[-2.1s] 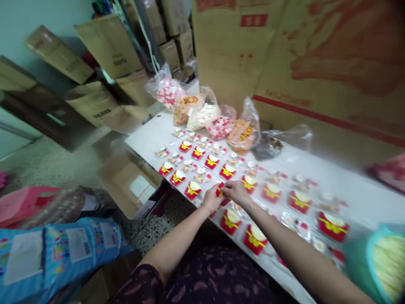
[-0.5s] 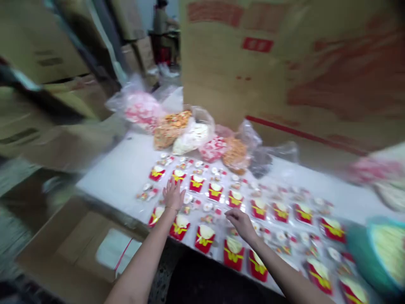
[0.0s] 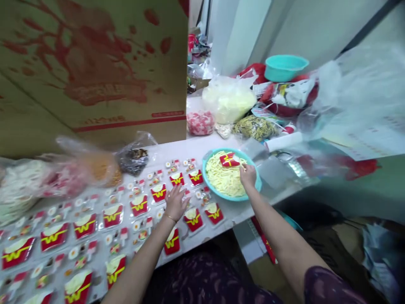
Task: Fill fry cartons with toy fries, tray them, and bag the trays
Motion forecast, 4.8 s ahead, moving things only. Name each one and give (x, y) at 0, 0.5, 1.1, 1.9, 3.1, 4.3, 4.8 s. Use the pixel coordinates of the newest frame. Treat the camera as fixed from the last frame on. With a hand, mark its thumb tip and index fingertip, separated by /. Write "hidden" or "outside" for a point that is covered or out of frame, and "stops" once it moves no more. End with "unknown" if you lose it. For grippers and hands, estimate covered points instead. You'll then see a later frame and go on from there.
red fry carton: (233, 163) (230, 167) (242, 176) (211, 191) (221, 183) (226, 185) (228, 186)
left hand: (187, 199)/(186, 191) (234, 177)/(225, 159) (244, 186)/(240, 165) (217, 199)/(207, 182) (226, 189)/(222, 176) (231, 190)/(226, 177) (232, 182)/(223, 178)
right hand: (240, 167)/(240, 165) (235, 164)/(234, 167) (247, 177)/(248, 182) (231, 187)/(226, 185) (228, 184)/(224, 186) (229, 183)/(226, 187) (241, 176)/(237, 172)

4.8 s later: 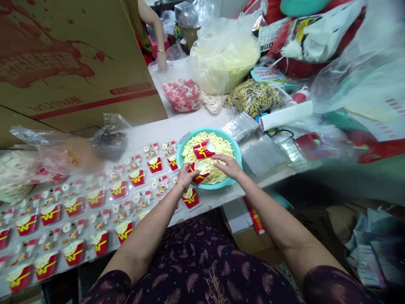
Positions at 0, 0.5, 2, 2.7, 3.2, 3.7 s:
red fry carton: (199, 175) (200, 175) (185, 180) (28, 257) outside outside
left hand: (201, 171)/(194, 165) (204, 174)/(201, 166) (187, 181)/(184, 171) (25, 276)/(16, 273) (12, 296)/(11, 293) outside
right hand: (212, 164)/(208, 160) (206, 168)/(202, 167) (188, 172)/(183, 174) (10, 258)/(22, 256) outside outside

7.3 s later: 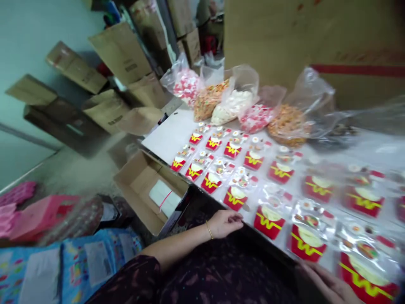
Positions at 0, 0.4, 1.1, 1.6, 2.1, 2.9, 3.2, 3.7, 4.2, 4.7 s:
clear toy food tray: (197, 165) (197, 165) (197, 165) (197, 165) (197, 165) (197, 165) (197, 165) (197, 165) (200, 170) (277, 160)
clear toy food tray: (215, 176) (215, 176) (215, 176) (215, 176) (215, 176) (218, 178) (277, 176) (310, 189) stops
clear toy food tray: (239, 191) (239, 191) (238, 190) (253, 212) (367, 237) (372, 245) stops
left hand: (244, 227)/(245, 220) (180, 209)/(181, 202) (186, 223)/(187, 214) (190, 224)/(191, 215) (188, 206)/(189, 200) (183, 201)/(185, 196) (187, 202)/(189, 196) (183, 201)/(184, 197) (173, 176)/(165, 167) (187, 167)/(175, 154)
right hand: (293, 263)/(287, 258) (247, 239)/(245, 232) (228, 210)/(229, 209) (246, 245)/(248, 249) (335, 262)/(350, 278) (212, 200)/(213, 202) (266, 202)/(265, 205) (218, 192)/(220, 189) (197, 187)/(198, 189) (266, 173)/(268, 176)

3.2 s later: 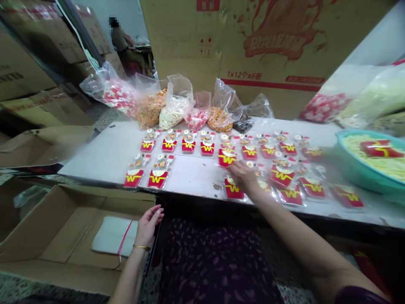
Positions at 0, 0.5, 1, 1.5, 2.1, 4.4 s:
red fry carton: (133, 178) (133, 178) (133, 178) (137, 173) (236, 190) (229, 179)
clear toy food tray: (136, 171) (136, 171) (136, 171) (139, 166) (243, 181) (240, 179)
clear toy food tray: (160, 171) (160, 171) (165, 171) (223, 143) stops
clear toy food tray: (227, 152) (247, 155) stops
bundle of clear plastic bags with red band: (116, 236) (116, 236) (116, 236) (116, 236) hidden (107, 230)
left hand: (161, 210)/(160, 206) (155, 212)/(155, 209) (133, 190)/(116, 184) (147, 175)/(127, 166) (236, 197)/(234, 168) (81, 234)/(75, 232)
right hand: (229, 170)/(229, 173) (191, 181)/(191, 179) (167, 187)/(169, 191) (220, 152)/(222, 155) (277, 176)/(274, 170) (192, 223)/(186, 221)

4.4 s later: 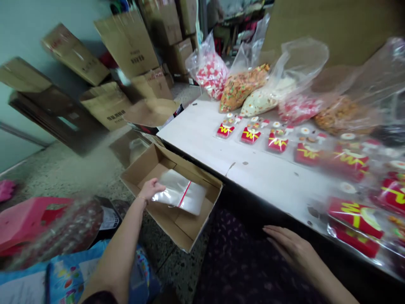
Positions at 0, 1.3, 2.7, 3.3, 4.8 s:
red fry carton: (353, 216) (353, 216) (320, 187) (266, 180) (259, 186)
clear toy food tray: (367, 218) (367, 218) (330, 194) (277, 184) (276, 188)
bundle of clear plastic bags with red band: (180, 192) (208, 147) (213, 148) stops
clear plastic bag: hidden hidden (301, 195) (241, 184) (264, 185)
left hand: (166, 187)/(162, 182) (224, 150)/(226, 151) (272, 180)/(270, 181) (240, 170)/(240, 167) (261, 180)/(265, 182)
right hand: (271, 239)/(263, 230) (324, 245)/(309, 231) (323, 210)/(327, 177) (274, 198)/(268, 171) (262, 188)/(262, 189)

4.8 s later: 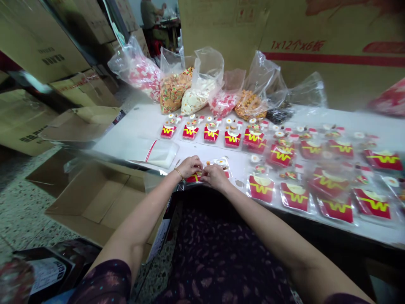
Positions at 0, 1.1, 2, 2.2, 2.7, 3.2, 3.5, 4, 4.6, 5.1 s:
red fry carton: (194, 177) (184, 178) (140, 212) (143, 213) (143, 213) (143, 213) (143, 213) (143, 213) (143, 213) hidden
clear toy food tray: (206, 174) (200, 177) (149, 210) (148, 211) (148, 211) (148, 211) (148, 211) (148, 211) (148, 211) hidden
clear toy food tray: (261, 182) (261, 182) (260, 179) (252, 177) (233, 171) (245, 174) (241, 171) (227, 175) (223, 182) (221, 178)
clear plastic bag: (172, 177) (194, 178) (145, 211) (145, 211) (145, 211) (145, 211) (145, 211) (145, 211) (145, 211) hidden
clear plastic bag: hidden hidden hidden hidden hidden (179, 166) (180, 166) (174, 177) (177, 171) (177, 175)
left hand: (200, 170)/(202, 171) (216, 184)/(215, 158) (158, 203)/(159, 193) (155, 173)/(153, 167) (163, 152)/(163, 152) (209, 172)/(209, 169) (206, 169)/(205, 171) (203, 165)/(203, 163) (199, 161)/(201, 163) (201, 172)/(206, 169)
right hand: (201, 177)/(202, 177) (219, 167)/(217, 167) (255, 199)/(252, 198) (233, 192)/(232, 195) (242, 192)/(234, 165) (242, 188)/(245, 163) (236, 184)/(239, 159) (224, 191)/(223, 166) (224, 195)/(215, 171) (224, 190)/(214, 165)

